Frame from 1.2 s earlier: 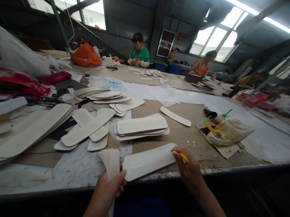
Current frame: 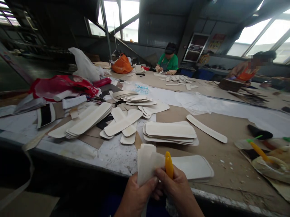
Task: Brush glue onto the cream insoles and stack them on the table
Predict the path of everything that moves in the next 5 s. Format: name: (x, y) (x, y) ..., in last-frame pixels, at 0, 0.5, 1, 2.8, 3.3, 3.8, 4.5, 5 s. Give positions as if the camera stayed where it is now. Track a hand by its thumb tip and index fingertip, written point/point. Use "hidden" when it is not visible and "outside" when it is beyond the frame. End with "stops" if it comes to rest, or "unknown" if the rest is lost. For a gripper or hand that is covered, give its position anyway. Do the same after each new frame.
yellow-handled glue brush: (169, 172) (173, 175) (194, 168) (196, 162) (202, 160) (212, 169) (216, 171) (223, 171)
bunch of thin white strips: (146, 168) (144, 168) (125, 206) hidden hidden (153, 201) (156, 207) (150, 204)
thin white strip: (158, 163) (162, 163) (193, 186) (172, 170) (171, 172) (173, 168) (174, 168) (177, 169)
left hand: (160, 176)/(160, 180) (158, 171)/(155, 173) (160, 215)/outside unknown
right hand: (155, 168)/(158, 176) (162, 166)/(161, 172) (182, 170)/(190, 178) (202, 164)/(201, 166) (208, 162)/(209, 164) (211, 169)/(209, 170) (209, 168)/(207, 170) (208, 165)/(217, 175)

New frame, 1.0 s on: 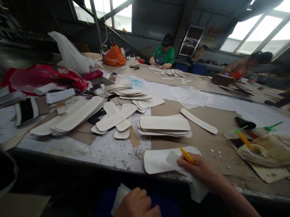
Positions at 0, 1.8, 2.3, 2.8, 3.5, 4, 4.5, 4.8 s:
yellow-handled glue brush: (188, 158) (190, 152) (195, 151) (204, 158) (208, 160) (214, 160) (218, 167) (216, 171)
bunch of thin white strips: (121, 199) hidden hidden (148, 191) (151, 197) (146, 194) (127, 164) (131, 164)
cream insole: (170, 160) (170, 160) (170, 160) (170, 160) (170, 160) (177, 159) (174, 159) (173, 161)
thin white strip: (187, 175) (167, 161) (165, 163) (168, 160) (169, 159) (172, 160) (172, 161) (171, 163)
right hand: (177, 161)/(184, 168) (195, 154)/(194, 156) (201, 152)/(201, 154) (203, 158)/(201, 159) (202, 157)/(200, 160) (201, 155)/(208, 164) (202, 157)/(208, 167) (198, 160)/(202, 169)

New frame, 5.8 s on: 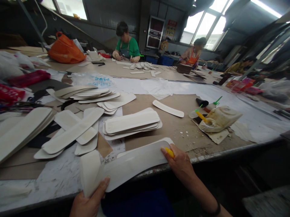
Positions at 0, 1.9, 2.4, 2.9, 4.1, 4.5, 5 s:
yellow-handled glue brush: (170, 153) (178, 151) (179, 156) (184, 160) (169, 116) (172, 124) (142, 155)
bunch of thin white strips: (91, 175) hidden hidden (93, 172) (91, 121) (89, 141) (106, 161)
cream insole: (137, 163) (137, 164) (138, 166) (139, 166) (132, 121) stops
thin white strip: (137, 164) (137, 164) (138, 166) (139, 166) (132, 121) hidden hidden
right hand: (165, 149)/(168, 155) (167, 146)/(170, 152) (168, 146)/(170, 153) (174, 145)/(175, 156) (159, 111)/(163, 118) (169, 113)/(165, 122) (139, 146)/(139, 151)

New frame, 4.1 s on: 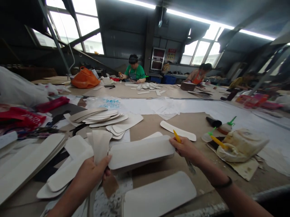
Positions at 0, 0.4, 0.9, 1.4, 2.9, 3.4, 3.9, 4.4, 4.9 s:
yellow-handled glue brush: (180, 145) (187, 157) (154, 202) (188, 189) (201, 192) outside outside (140, 195) (130, 198)
bunch of thin white strips: (100, 154) (95, 178) (111, 206) (111, 204) (107, 208) outside outside outside outside
thin white strip: hidden hidden hidden hidden hidden hidden (151, 199) outside outside
left hand: (114, 155)/(109, 171) (111, 179)/(104, 196) (124, 211)/outside (125, 212)/outside (123, 212)/outside outside outside (111, 212)/outside (120, 212)/outside
right hand: (170, 139)/(174, 147) (181, 145)/(177, 152) (150, 189)/(150, 194) (179, 186)/(183, 188) (191, 187)/(193, 188) outside (150, 208)/(153, 214) (138, 213)/(146, 215) (130, 211)/(136, 206)

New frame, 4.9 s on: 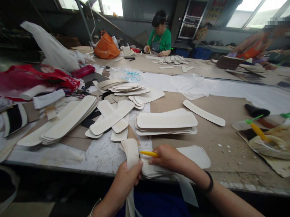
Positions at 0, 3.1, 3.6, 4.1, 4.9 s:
yellow-handled glue brush: (150, 154) (241, 165) (271, 160) (253, 164) (180, 162)
bunch of thin white strips: (131, 162) hidden hidden (134, 150) hidden
cream insole: (177, 161) (186, 157) (218, 120) (207, 129) (207, 129)
right hand: (151, 163)/(154, 161) (222, 160)/(216, 170) (262, 137)/(259, 146) (252, 147)/(232, 153) (174, 158)/(175, 162)

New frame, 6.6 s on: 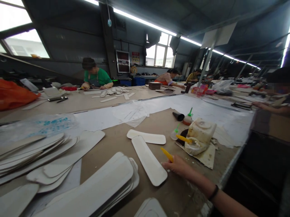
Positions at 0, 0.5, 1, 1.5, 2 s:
yellow-handled glue brush: (169, 157) (178, 159) outside hidden outside
cream insole: (149, 160) (156, 159) outside hidden hidden
right hand: (163, 164)/(168, 170) (167, 166)/(176, 172) outside unknown

